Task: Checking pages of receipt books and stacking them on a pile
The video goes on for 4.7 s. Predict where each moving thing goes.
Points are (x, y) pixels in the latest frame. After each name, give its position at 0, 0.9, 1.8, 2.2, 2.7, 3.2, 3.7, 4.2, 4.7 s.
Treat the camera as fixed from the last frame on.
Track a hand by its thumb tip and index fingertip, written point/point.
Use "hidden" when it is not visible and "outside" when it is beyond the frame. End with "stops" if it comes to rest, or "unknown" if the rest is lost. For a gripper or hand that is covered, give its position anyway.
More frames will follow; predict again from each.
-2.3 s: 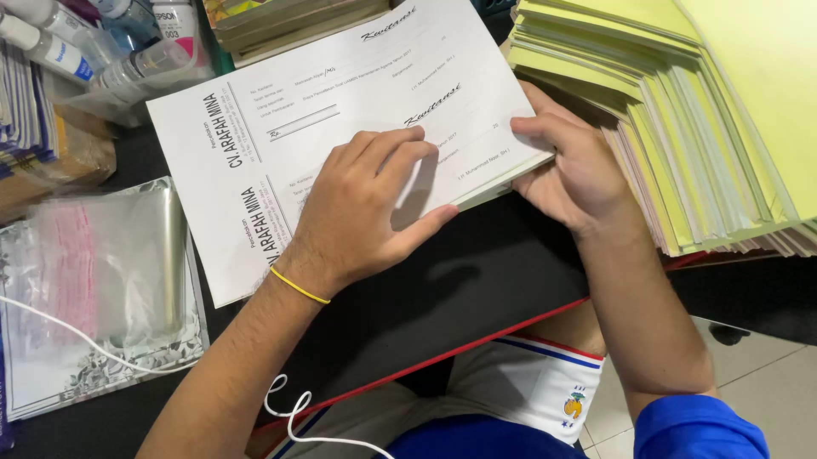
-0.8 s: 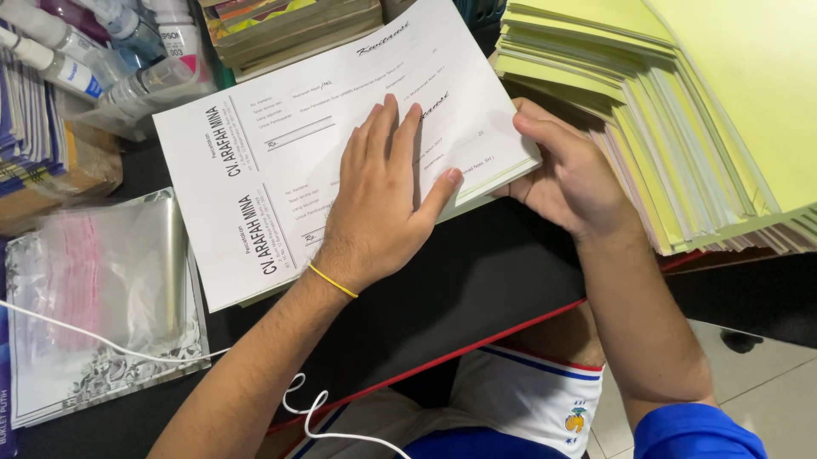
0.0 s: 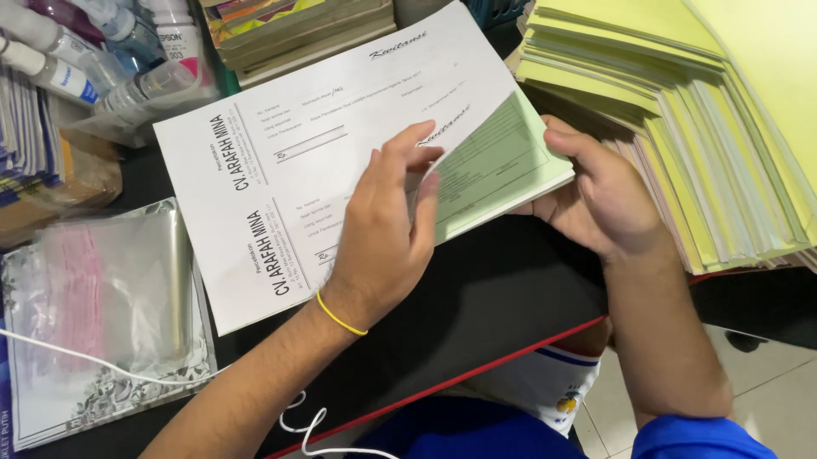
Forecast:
Kwitansi receipt book with yellow back: (357, 159) (349, 144) (362, 142) (364, 139) (367, 140) (370, 154) (370, 151) (368, 144) (374, 145)
left hand: (430, 179)/(433, 133) (426, 186)/(466, 155) (486, 203)/(457, 123) (428, 161)/(416, 180) (408, 153)/(357, 88) (481, 216)/(442, 122) (445, 178)/(454, 131) (420, 188)/(469, 154) (430, 212)/(450, 129)
right hand: (548, 134)/(507, 128) (533, 156)/(510, 136) (525, 162)/(513, 135) (534, 153)/(551, 96) (528, 161)/(538, 103) (515, 170)/(536, 108) (528, 164)/(542, 99) (534, 160)/(545, 94) (538, 156)/(533, 105)

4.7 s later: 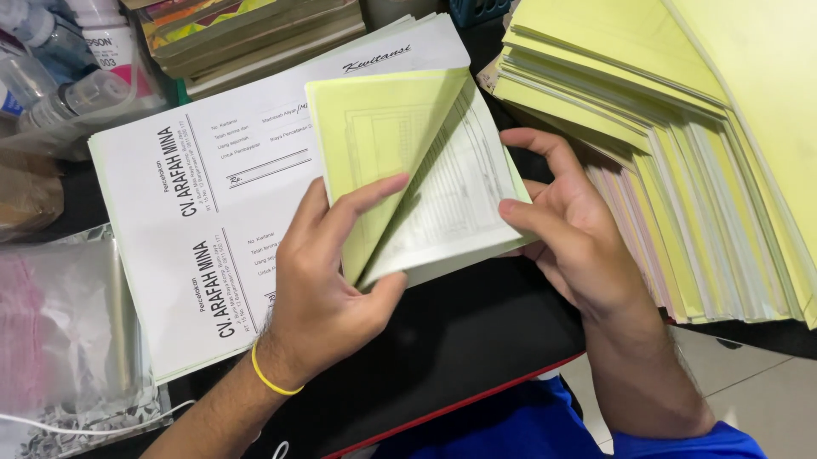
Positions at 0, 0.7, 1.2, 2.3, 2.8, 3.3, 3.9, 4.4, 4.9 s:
Kwitansi receipt book with yellow back: (313, 191) (306, 205) (306, 202) (305, 178) (309, 176) stops
left hand: (378, 267)/(398, 178) (380, 216)/(335, 204) (371, 236)/(336, 155) (447, 259)/(400, 162) (381, 249)/(382, 162) (434, 246)/(378, 145) (358, 210)/(317, 143) (398, 246)/(394, 155) (403, 217)/(395, 213)
right hand: (502, 204)/(501, 140) (493, 221)/(501, 151) (490, 209)/(503, 145) (492, 203)/(512, 136) (484, 204)/(514, 135) (491, 202)/(513, 131) (500, 198)/(513, 129) (497, 191)/(512, 133) (522, 182)/(487, 191)

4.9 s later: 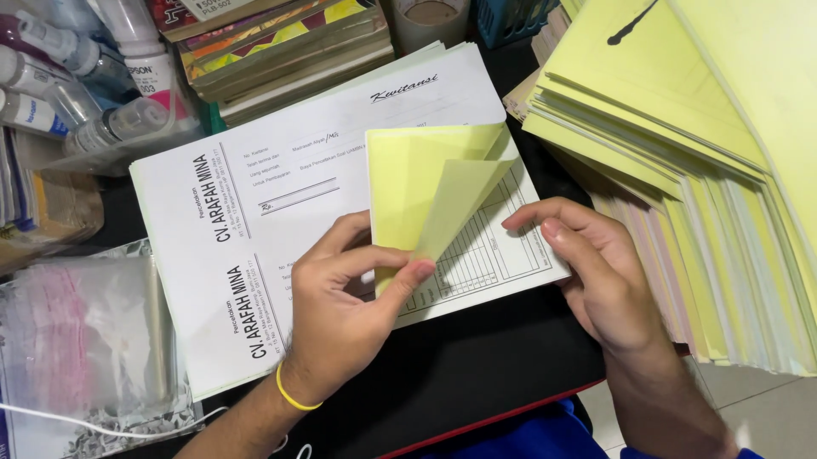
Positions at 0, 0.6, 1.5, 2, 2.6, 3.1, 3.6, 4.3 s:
Kwitansi receipt book with yellow back: (342, 217) (343, 217) (342, 214) (343, 214) (344, 213) (346, 240) (409, 376) (453, 422)
left hand: (429, 263)/(421, 258) (430, 273)/(404, 275) (438, 270)/(428, 219) (417, 247)/(412, 258) (416, 250)/(393, 252) (431, 275)/(416, 215) outside (282, 454)/(125, 458)
right hand: (547, 229)/(511, 232) (532, 227)/(500, 234) (535, 232)/(536, 258) (532, 232)/(527, 254) (534, 229)/(561, 265) (548, 253)/(500, 216) (606, 317)/(552, 303) (625, 375)/(626, 353)

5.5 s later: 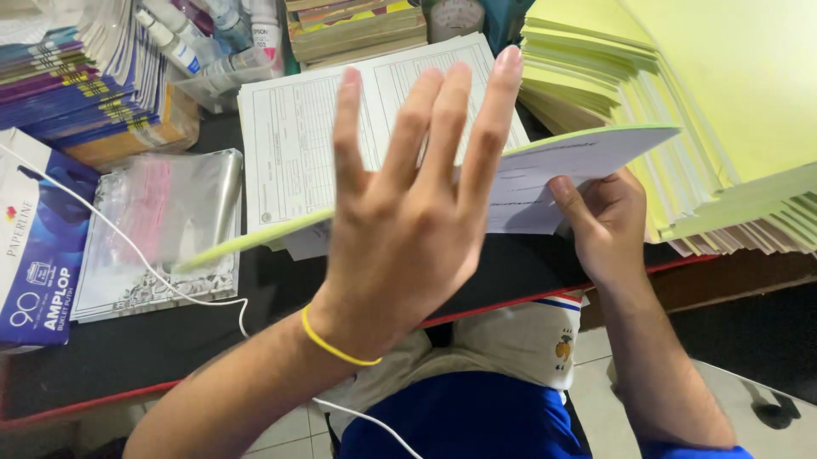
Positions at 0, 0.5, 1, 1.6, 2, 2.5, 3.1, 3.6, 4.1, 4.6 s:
Kwitansi receipt book with yellow back: (492, 191) (497, 130) (574, 119) (567, 87) (570, 110) (553, 352) (535, 363) (633, 331) (533, 232) (457, 207)
left hand: (484, 139)/(508, 58) (391, 66)/(268, 172) (453, 162)/(444, 187) (483, 141)/(450, 131) (484, 165)/(459, 156) (432, 447)/(444, 381) (433, 353)/(390, 317) (414, 371)/(392, 292) (315, 301)/(316, 292) (309, 268)/(275, 231)
right hand: (559, 180)/(564, 167) (695, 112)/outside (669, 153)/(691, 160) (657, 140)/(669, 119) (636, 153)/(653, 124) outside/(654, 184) (635, 324)/(623, 317) (735, 309)/(693, 279) (759, 217)/(742, 237) (588, 206)/(609, 177)

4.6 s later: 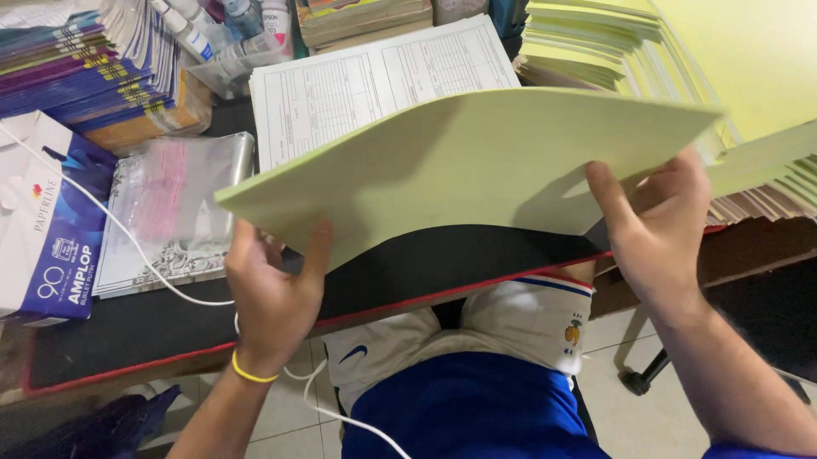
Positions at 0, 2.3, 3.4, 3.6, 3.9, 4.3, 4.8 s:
Kwitansi receipt book with yellow back: (466, 166) (798, 4) (741, 16) (736, 23) (675, 33) (710, 15) (742, 25)
left hand: (326, 224)/(293, 191) outside outside outside outside outside outside
right hand: (592, 164)/(612, 135) outside outside outside outside outside outside

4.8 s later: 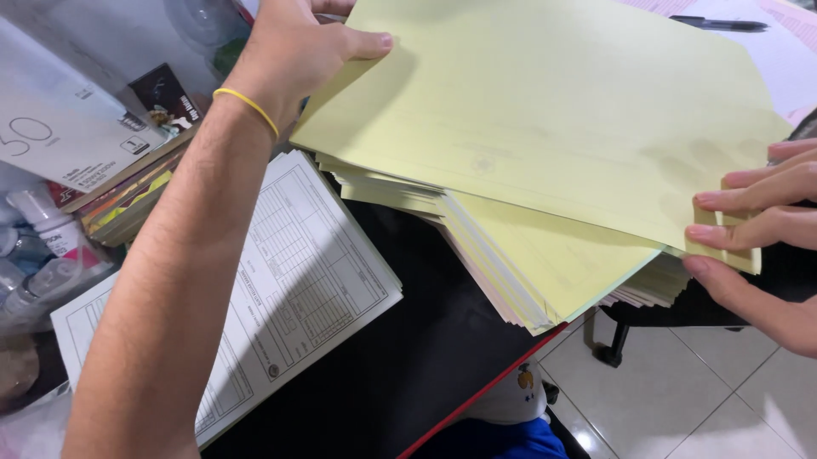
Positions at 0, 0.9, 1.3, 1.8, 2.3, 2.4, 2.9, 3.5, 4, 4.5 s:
Kwitansi receipt book with yellow back: (543, 102) (552, 106) (494, 101) stops
receipt book with printed table forms: (243, 306) (243, 306) (243, 306) (223, 300) (213, 307) (213, 305) (207, 298) (225, 303) (224, 299) (224, 309)
left hand: (391, 42)/(363, 8) (328, 147)/(339, 129) (346, 373)/(295, 338) (283, 335)/(273, 332) (259, 329)/(246, 344) (282, 342)/(259, 337) (292, 357)/(223, 282) (211, 316)/(207, 291) (230, 317)/(191, 314) (274, 339)/(237, 296)
right hand: (687, 265)/(705, 238) (683, 276)/(663, 222) (626, 395)/(590, 389) (387, 350)/(368, 312) (319, 290)/(300, 254) (311, 275)/(292, 245) (314, 284)/(292, 244) (345, 268)/(340, 213) (328, 278)/(331, 220) (326, 274)/(331, 227)

